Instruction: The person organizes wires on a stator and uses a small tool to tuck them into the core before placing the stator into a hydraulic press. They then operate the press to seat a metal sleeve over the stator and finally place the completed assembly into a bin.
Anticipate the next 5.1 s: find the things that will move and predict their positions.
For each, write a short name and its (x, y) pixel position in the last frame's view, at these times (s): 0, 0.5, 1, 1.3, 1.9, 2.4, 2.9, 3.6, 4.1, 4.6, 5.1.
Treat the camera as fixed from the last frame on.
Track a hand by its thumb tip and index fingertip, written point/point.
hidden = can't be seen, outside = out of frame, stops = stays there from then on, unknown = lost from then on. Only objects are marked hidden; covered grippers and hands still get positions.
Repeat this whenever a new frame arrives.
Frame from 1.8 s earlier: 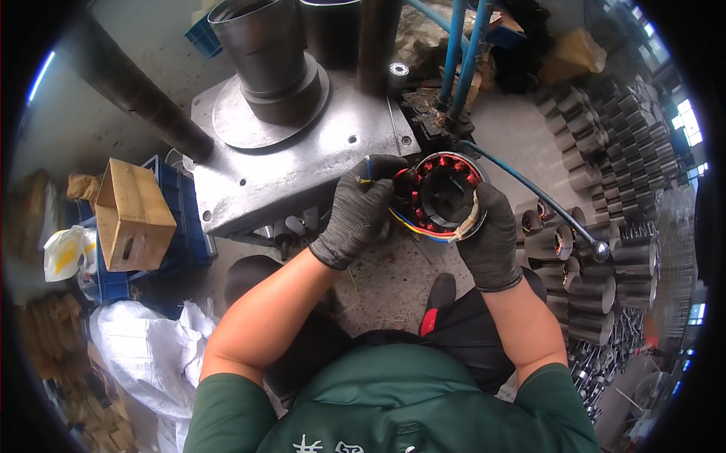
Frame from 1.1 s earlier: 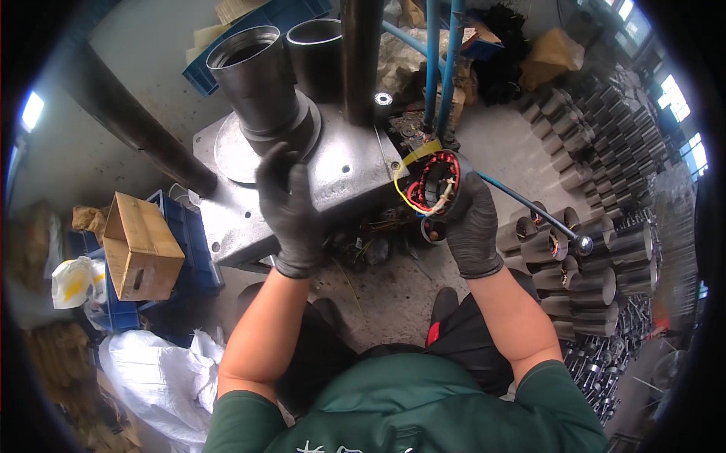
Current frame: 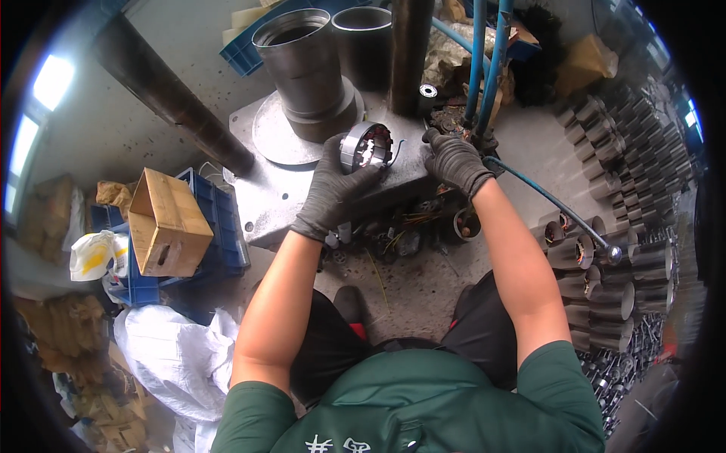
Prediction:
ring-shaped stator with copper coils and colored wires: (366, 148) (360, 157) (389, 159) (398, 160) (413, 170) (404, 166) (404, 170) (399, 166) (405, 167) (409, 168) (405, 163)
thin metal pick tool: (428, 138) (471, 148) (462, 194) (457, 195) (449, 212) (458, 208) (451, 219) (445, 216) (450, 214) (449, 215) (456, 220)
left hand: (377, 168)/(358, 139) (356, 174)/(353, 155) (377, 184)/(381, 164) (383, 187)/(389, 162) (415, 192)/(403, 159) (397, 194)/(393, 159) (404, 197)/(392, 163) (395, 194)/(386, 154) (395, 200)/(392, 155) (412, 194)/(393, 162) (407, 192)/(389, 154)
right hand: (431, 157)/(428, 136) (463, 171)/(460, 155) (499, 206)/(474, 194) (489, 210)/(467, 199) (468, 219)/(456, 200) (476, 216)/(463, 204) (462, 222)/(452, 212) (470, 222)/(456, 212) (477, 223)/(462, 213) (473, 221)/(460, 209) (477, 228)/(464, 216)

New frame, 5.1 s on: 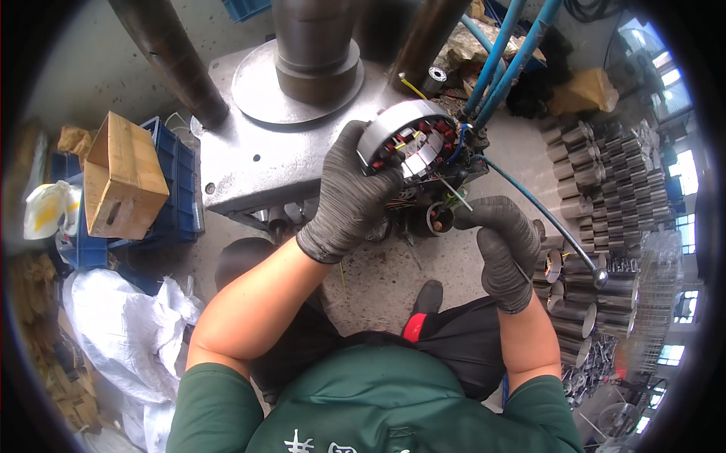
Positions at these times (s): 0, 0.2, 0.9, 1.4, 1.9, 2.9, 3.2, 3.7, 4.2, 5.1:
ring-shaped stator with copper coils and colored wires: (408, 143) (406, 142) (432, 164) (419, 167) (397, 138) (409, 148) (407, 146) (408, 147) (408, 146) (413, 149)
thin metal pick tool: (480, 219) (470, 217) (497, 187) (511, 172) (489, 205) (474, 211) (458, 217) (472, 211) (466, 221) (474, 215)
left hand: (405, 174)/(391, 129) (406, 170)/(405, 125) (428, 187)/(425, 141) (416, 186)/(420, 170) (396, 162)/(404, 154) (412, 172)/(412, 143) (410, 170)/(412, 144) (400, 171)/(405, 152) (405, 174)/(406, 141) (405, 171)/(409, 154)
right hand: (480, 229)/(468, 213) (475, 230)/(463, 212) (469, 190)/(472, 164) (499, 173)/(489, 153) (494, 211)/(479, 196) (463, 204)/(452, 199) (451, 205)/(442, 196) (467, 212)/(454, 202) (458, 210)/(449, 202) (465, 209)/(455, 200)

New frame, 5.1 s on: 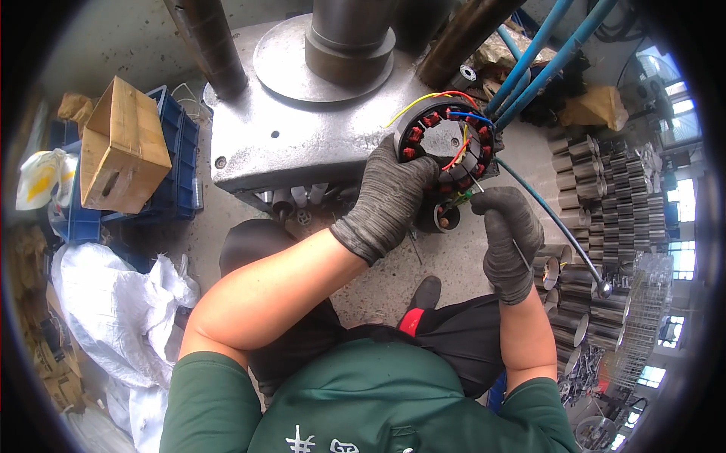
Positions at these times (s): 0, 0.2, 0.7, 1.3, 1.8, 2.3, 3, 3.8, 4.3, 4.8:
ring-shaped stator with copper coils and colored wires: (445, 144) (447, 146) (451, 146) (459, 155) (434, 134) (432, 136) (436, 131) (438, 132) (458, 168) (456, 184)
thin metal pick tool: (499, 216) (499, 221) (504, 226) (498, 219) (496, 231) (494, 223) (480, 217) (498, 233) (509, 189) (515, 185)
left hand: (435, 165)/(438, 148) (434, 168)/(440, 150) (438, 169)/(445, 140) (451, 173)/(445, 149) (434, 160)/(439, 144) (431, 161)/(442, 151) (444, 165)/(445, 142) (440, 162)/(431, 128) (465, 197)/(446, 145) (446, 211)/(438, 160)
right hand: (491, 210)/(482, 199) (493, 214)/(484, 204) (493, 217)/(486, 206) (489, 209)/(483, 200) (490, 234)/(483, 220) (487, 224)/(478, 212) (476, 214)/(466, 204) (491, 237)/(480, 220) (484, 180)/(488, 154) (478, 187)/(498, 162)

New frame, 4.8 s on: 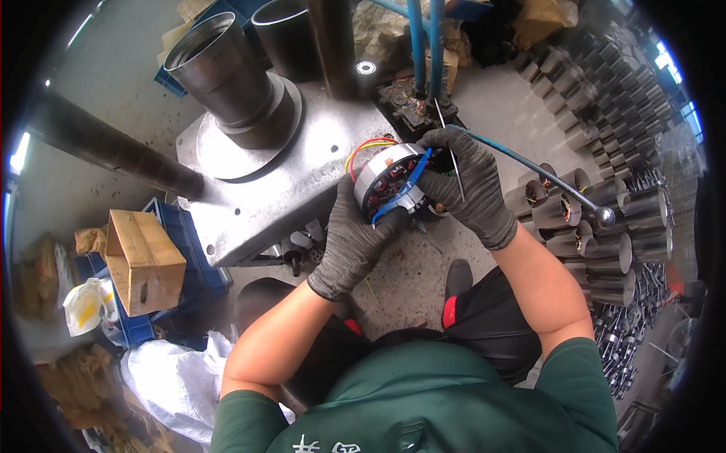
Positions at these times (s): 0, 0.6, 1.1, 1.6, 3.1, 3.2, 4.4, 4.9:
ring-shaped stator with copper coils and colored wires: (394, 182) (351, 160) (348, 161) (352, 162) (360, 164) (359, 164) (356, 159) (351, 162)
thin metal pick tool: (451, 153) (468, 148) (450, 172) (451, 168) (451, 175) stops
left hand: (398, 211)/(372, 167) (348, 190)/(352, 172) (342, 187)/(349, 175) (342, 189)/(353, 175) (353, 187)/(364, 175) (352, 186)/(362, 174) (348, 183)/(354, 168) (346, 188)/(353, 165)
right hand: (412, 176)/(424, 140) (483, 148)/(460, 136) (449, 167)/(429, 161) (455, 161)/(433, 157) (459, 176)/(436, 166) (460, 177)/(437, 166) (456, 174)/(436, 167) (457, 169)/(433, 164)

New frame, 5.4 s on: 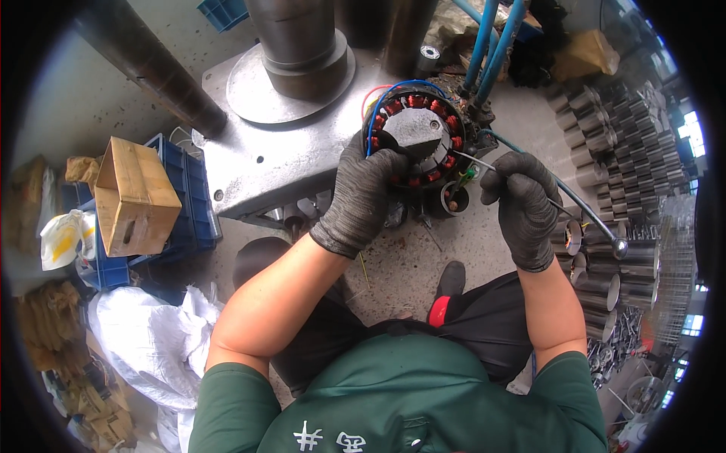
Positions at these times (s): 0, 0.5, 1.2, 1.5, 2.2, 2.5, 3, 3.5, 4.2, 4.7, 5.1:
ring-shaped stator with copper coils and colored wires: (414, 137) (412, 138) (406, 135) (409, 135) (438, 143) (430, 152) (417, 142) (401, 128) (411, 135) (406, 133) (418, 137)
thin metal pick tool: (513, 180) (504, 179) (499, 174) (525, 193) (500, 162) (500, 168) (526, 144) (494, 176) (482, 187) (480, 183) (526, 226)
left hand: (401, 159)/(411, 137) (402, 157)/(406, 146) (391, 161)/(398, 155) (398, 157)/(405, 148) (390, 127)/(428, 127) (366, 122)/(409, 121) (409, 161)/(417, 159) (397, 159)/(406, 148) (417, 157)/(413, 134) (403, 160)/(417, 137) (426, 165)/(432, 122)
right hand: (520, 180)/(500, 162) (510, 178)/(491, 165) (504, 180)/(482, 174) (525, 187)/(502, 168) (465, 167)/(473, 134) (456, 179)/(475, 140) (530, 142)/(506, 118) (489, 176)/(471, 159) (464, 175)/(452, 166) (468, 179)/(457, 170) (501, 201)/(488, 184)

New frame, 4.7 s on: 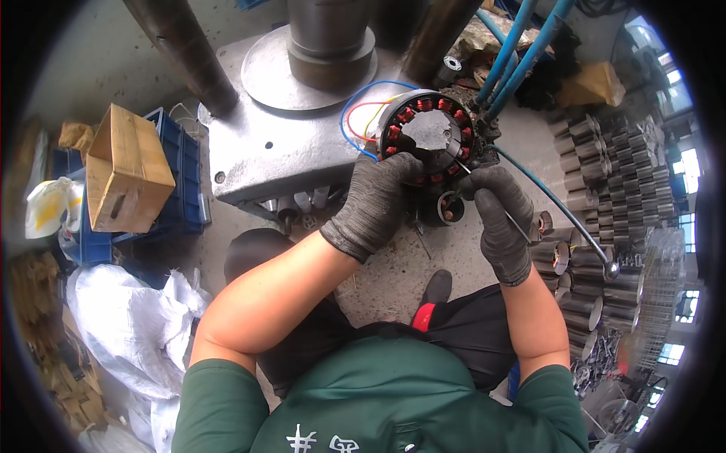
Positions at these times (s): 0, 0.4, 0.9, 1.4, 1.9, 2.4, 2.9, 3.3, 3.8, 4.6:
ring-shaped stator with copper coils and colored wires: (427, 138) (440, 144) (471, 166) (438, 156) (409, 125) (421, 128) (427, 135) (434, 141) (414, 122) (428, 145)
thin metal pick tool: (492, 196) (534, 241) (525, 179) (528, 158) (497, 198) (499, 193) (480, 191) (490, 201) (523, 178) (459, 186)
left hand: (421, 165)/(435, 144) (447, 172)/(453, 132) (462, 186)/(458, 150) (429, 168)/(435, 163) (406, 148)/(412, 142) (415, 150)/(416, 138) (426, 157)/(418, 133) (427, 160)/(430, 144) (414, 145)/(420, 140) (404, 139)/(433, 152)
right hand: (482, 191)/(471, 181) (513, 215)/(504, 198) (489, 181)/(506, 148) (503, 164)/(499, 141) (494, 197)/(476, 183) (489, 186)/(475, 176) (462, 179)/(453, 168) (472, 189)/(468, 178) (504, 172)/(507, 148) (421, 194)/(443, 154)

